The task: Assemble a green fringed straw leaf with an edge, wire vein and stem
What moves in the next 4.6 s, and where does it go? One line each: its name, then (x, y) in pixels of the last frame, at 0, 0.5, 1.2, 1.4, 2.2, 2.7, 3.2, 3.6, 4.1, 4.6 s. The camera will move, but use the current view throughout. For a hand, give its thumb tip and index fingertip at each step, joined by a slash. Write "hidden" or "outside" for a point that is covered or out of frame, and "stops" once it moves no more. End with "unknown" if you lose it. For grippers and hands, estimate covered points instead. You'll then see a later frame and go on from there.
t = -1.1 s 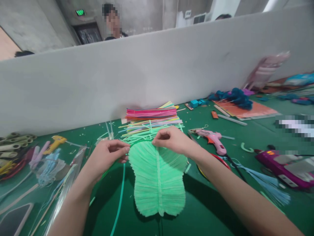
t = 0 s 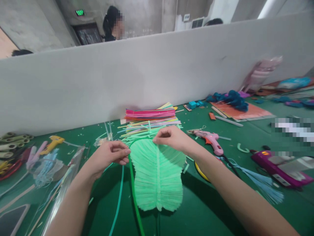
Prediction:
light green fringed leaf: (158, 174) (158, 168) (157, 167) (156, 168) (157, 169) (157, 169) (158, 171) (159, 171) (159, 172) (160, 168)
green pipe cleaner: (132, 180) (135, 176) (133, 171) (131, 168) (133, 168) (134, 169) (136, 173) (136, 174) (136, 174) (138, 171)
left hand: (132, 151)/(129, 151) (134, 160)/(131, 153) (135, 169)/(131, 157) (133, 169)/(129, 157) (135, 171)/(132, 159) (133, 177)/(131, 159) (133, 199)/(135, 165) (130, 206)/(133, 167) (129, 211)/(133, 173) (137, 202)/(137, 168)

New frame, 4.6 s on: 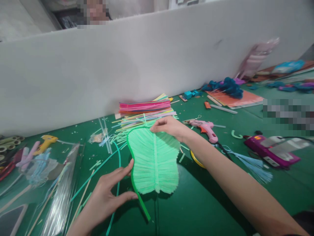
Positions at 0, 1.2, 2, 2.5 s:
green pipe cleaner: (133, 164) (127, 160) (132, 163) (122, 160)
left hand: (134, 193)/(133, 161) (128, 185)/(133, 164) (134, 198)/(141, 187) (133, 185)/(132, 181)

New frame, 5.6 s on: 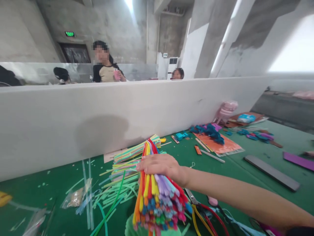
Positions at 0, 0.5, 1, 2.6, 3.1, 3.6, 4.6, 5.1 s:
bright multicolored pipe cleaner bundle: (155, 184) (170, 208) (180, 161) (140, 149) stops
pastel lilac and yellow pipe cleaner bundle: (133, 152) (133, 152) (133, 152) (130, 193) (142, 190) (155, 175) (147, 172) (145, 174)
right hand: (154, 178)/(145, 174) (160, 208)/(164, 218) (163, 172)/(151, 168) unknown

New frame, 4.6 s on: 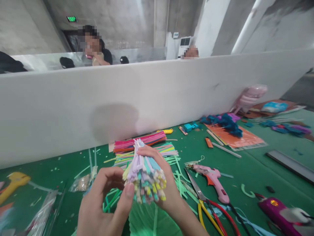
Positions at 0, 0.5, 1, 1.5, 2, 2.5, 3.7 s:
pastel lilac and yellow pipe cleaner bundle: (144, 172) (142, 173) (143, 167) (142, 166) (156, 135) (141, 146) (141, 146)
pastel mint and mixed pipe cleaner bundle: (159, 153) (159, 153) (159, 153) (159, 153) (159, 153) (136, 161) (135, 166)
right hand: (141, 179)/(138, 155) (137, 180)/(135, 158) (142, 171)/(135, 155) (144, 176)/(127, 159) (154, 139)/(148, 130) (140, 165)/(137, 155) (136, 173)/(134, 162)

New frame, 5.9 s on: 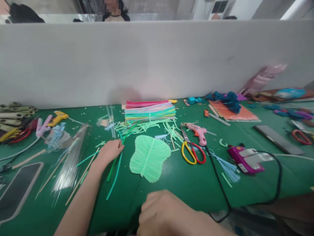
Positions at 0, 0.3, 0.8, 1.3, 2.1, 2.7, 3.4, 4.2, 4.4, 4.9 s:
light green fringed leaf: (149, 157) (149, 157) (149, 157) (149, 157) (146, 160) (147, 161) (141, 160) (141, 155) (140, 155) (136, 155)
green pipe cleaner: (113, 164) (131, 152) (144, 173) (137, 162) (139, 177) (139, 177) (136, 166) (136, 161) (135, 161) (130, 162)
teal pipe cleaner: (116, 174) (124, 187) (144, 188) (151, 181) (164, 178) (164, 134) (161, 131) (163, 117) (162, 117) (159, 121)
left hand: (124, 145)/(121, 150) (131, 158)/(128, 162) (144, 165)/(145, 170) (139, 165)/(135, 174) (137, 156)/(132, 158) (151, 141)/(151, 138) (146, 131)/(143, 135) (143, 127)/(143, 128) (141, 126)/(142, 127) (137, 126)/(136, 129)
right hand: outside (148, 165)/(140, 170) (151, 155)/(152, 159) (155, 154)/(160, 142) (155, 159)/(151, 153) (169, 134)/(166, 135) (163, 135)/(159, 135) (164, 121)/(159, 121) (164, 121)/(158, 121) (159, 125)/(157, 125)

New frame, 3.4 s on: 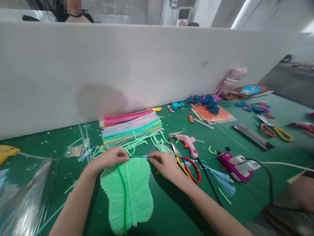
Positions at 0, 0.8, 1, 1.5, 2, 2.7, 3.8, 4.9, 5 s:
light green fringed leaf: (130, 193) (125, 190) (124, 190) (119, 192) (118, 192) (118, 193) (115, 193) stops
green pipe cleaner: (125, 200) (123, 197) (122, 198) (116, 200) (115, 203) (114, 204) (112, 211) stops
teal pipe cleaner: (149, 158) (149, 146) (149, 146) (145, 154) (155, 175) (146, 181) (141, 189) (139, 185) (139, 185)
left hand: (131, 159)/(128, 164) (125, 160)/(126, 159) (122, 159)/(125, 157) (118, 160)/(117, 163) (118, 158)/(116, 164) (116, 162)/(113, 165) (114, 162)/(110, 165) stops
right hand: (152, 159)/(147, 158) (151, 146)/(145, 146) (151, 146)/(144, 146) (145, 153)/(143, 152) (145, 164)/(144, 162) (142, 166)/(142, 171) (138, 200)/(137, 186) (143, 212)/(138, 186) (144, 211)/(139, 186)

